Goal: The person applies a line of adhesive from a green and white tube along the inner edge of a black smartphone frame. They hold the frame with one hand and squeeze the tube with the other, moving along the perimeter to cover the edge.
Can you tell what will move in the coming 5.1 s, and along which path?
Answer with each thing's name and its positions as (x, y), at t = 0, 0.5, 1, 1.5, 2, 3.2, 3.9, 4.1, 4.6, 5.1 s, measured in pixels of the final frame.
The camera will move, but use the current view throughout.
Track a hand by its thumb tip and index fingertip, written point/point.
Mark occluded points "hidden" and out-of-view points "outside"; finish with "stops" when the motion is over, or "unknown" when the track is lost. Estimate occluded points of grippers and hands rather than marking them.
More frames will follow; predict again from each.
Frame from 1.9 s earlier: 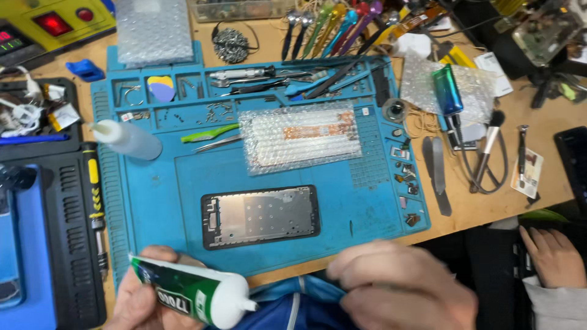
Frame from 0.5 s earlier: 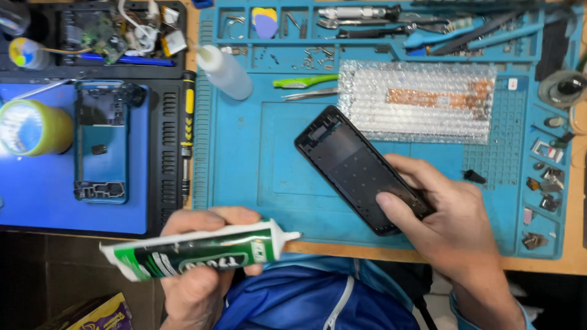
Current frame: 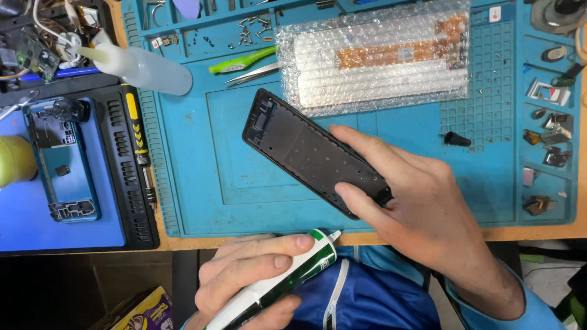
green and white adhesive tube: (273, 284) (301, 270) (309, 269) (307, 270) (309, 270) (304, 271) stops
left hand: (298, 299)/(287, 260) (317, 286)/(308, 252) (325, 285)/(313, 255) (322, 287)/(311, 258) (325, 287)/(314, 256) (322, 289)/(310, 258) (315, 286)/(304, 253) (316, 285)/(307, 252) (320, 288)/(309, 257) (321, 288)/(310, 257)

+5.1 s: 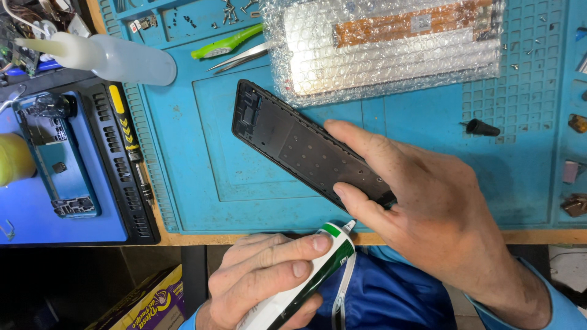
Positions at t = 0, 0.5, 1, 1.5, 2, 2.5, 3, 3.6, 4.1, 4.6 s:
green and white adhesive tube: (298, 278) (290, 276) (291, 276) (284, 273) (272, 272) (258, 268) (260, 269) (263, 269) (274, 272) (268, 270)
left hand: (318, 297)/(306, 263) (311, 290)/(297, 259) (312, 291)/(298, 260) (306, 287)/(292, 258) (296, 282)/(280, 252) (282, 272)/(265, 242) (284, 272)/(266, 242) (288, 274)/(270, 247) (294, 280)/(283, 253) (294, 271)/(275, 251)

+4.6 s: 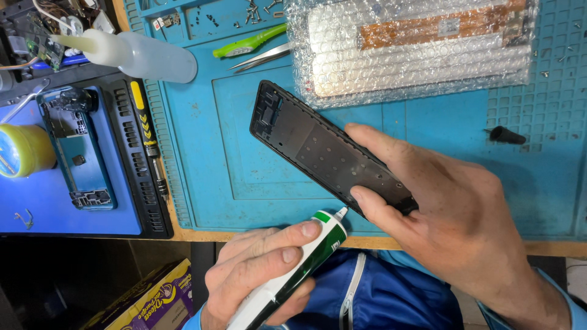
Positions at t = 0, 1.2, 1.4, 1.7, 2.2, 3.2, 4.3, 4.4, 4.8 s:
green and white adhesive tube: (286, 270) (273, 268) (266, 265) (269, 266) (261, 263) (258, 264) (239, 258) (246, 262) (248, 263)
left hand: (312, 272)/(294, 252) (300, 273)/(281, 242) (291, 267)/(276, 238) (296, 271)/(279, 241) (285, 262)/(269, 235) (287, 263)/(268, 234) (268, 250)/(248, 221) (275, 255)/(254, 227) (276, 258)/(257, 229)

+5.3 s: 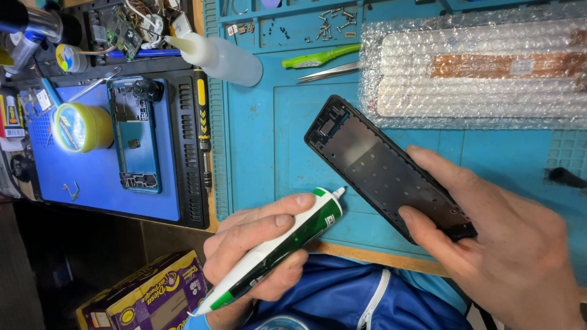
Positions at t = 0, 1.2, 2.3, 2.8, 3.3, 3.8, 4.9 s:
green and white adhesive tube: (272, 249) (272, 239) (288, 254) (240, 231) (265, 227) (264, 224) (261, 222)
black smartphone frame: (387, 172) (386, 175) (385, 176) (388, 176) (391, 177) (395, 181) (396, 181)
left hand: (298, 252)/(285, 216) (298, 239)/(284, 206) (313, 248)/(301, 222) (263, 231)/(251, 196) (289, 226)/(279, 196) (290, 222)/(275, 192) (288, 219)/(273, 189)
right hand: (417, 211)/(419, 154) (413, 213)/(418, 159) (413, 216)/(418, 161) (416, 206)/(420, 160) (414, 220)/(423, 150) (418, 236)/(426, 155) (419, 231)/(428, 153)

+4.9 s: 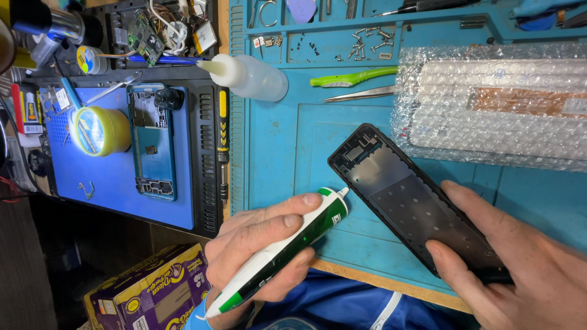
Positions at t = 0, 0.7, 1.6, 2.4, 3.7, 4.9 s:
green and white adhesive tube: (280, 250) (256, 249) (262, 249) (260, 243) (264, 246) (252, 245)
black smartphone frame: (416, 204) (419, 204) (420, 213) stops
left hand: (307, 248)/(293, 216) (285, 249)/(273, 214) (292, 249)/(280, 217) (288, 242)/(275, 209) (291, 243)/(280, 214) (279, 239)/(264, 208)
right hand: (438, 258)/(453, 178) (439, 255)/(454, 176) (438, 247)/(452, 179) (439, 245)/(452, 179) (439, 248)/(454, 180) (442, 244)/(456, 179)

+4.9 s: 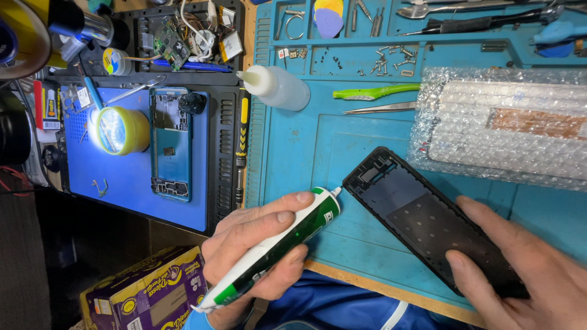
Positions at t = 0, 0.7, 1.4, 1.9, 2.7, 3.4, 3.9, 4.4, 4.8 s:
green and white adhesive tube: (272, 248) (216, 264) (276, 309) (356, 322) (366, 312) (363, 309) (376, 315) (358, 304) (359, 308)
black smartphone frame: (433, 225) outside outside (536, 188) (539, 192) (544, 196) (543, 195) (533, 188) (536, 191)
left hand: (298, 243)/(285, 212) (222, 281)/(246, 238) outside/(309, 282) outside/(370, 312) (379, 329)/(379, 298) (377, 326)/(376, 295) outside/(384, 303) (373, 315)/(372, 288) (374, 318)/(373, 289)
right hand: (452, 256)/(467, 193) outside outside (511, 198)/outside (505, 203)/outside (503, 215)/outside (502, 211)/outside (493, 201)/outside (494, 211)/outside

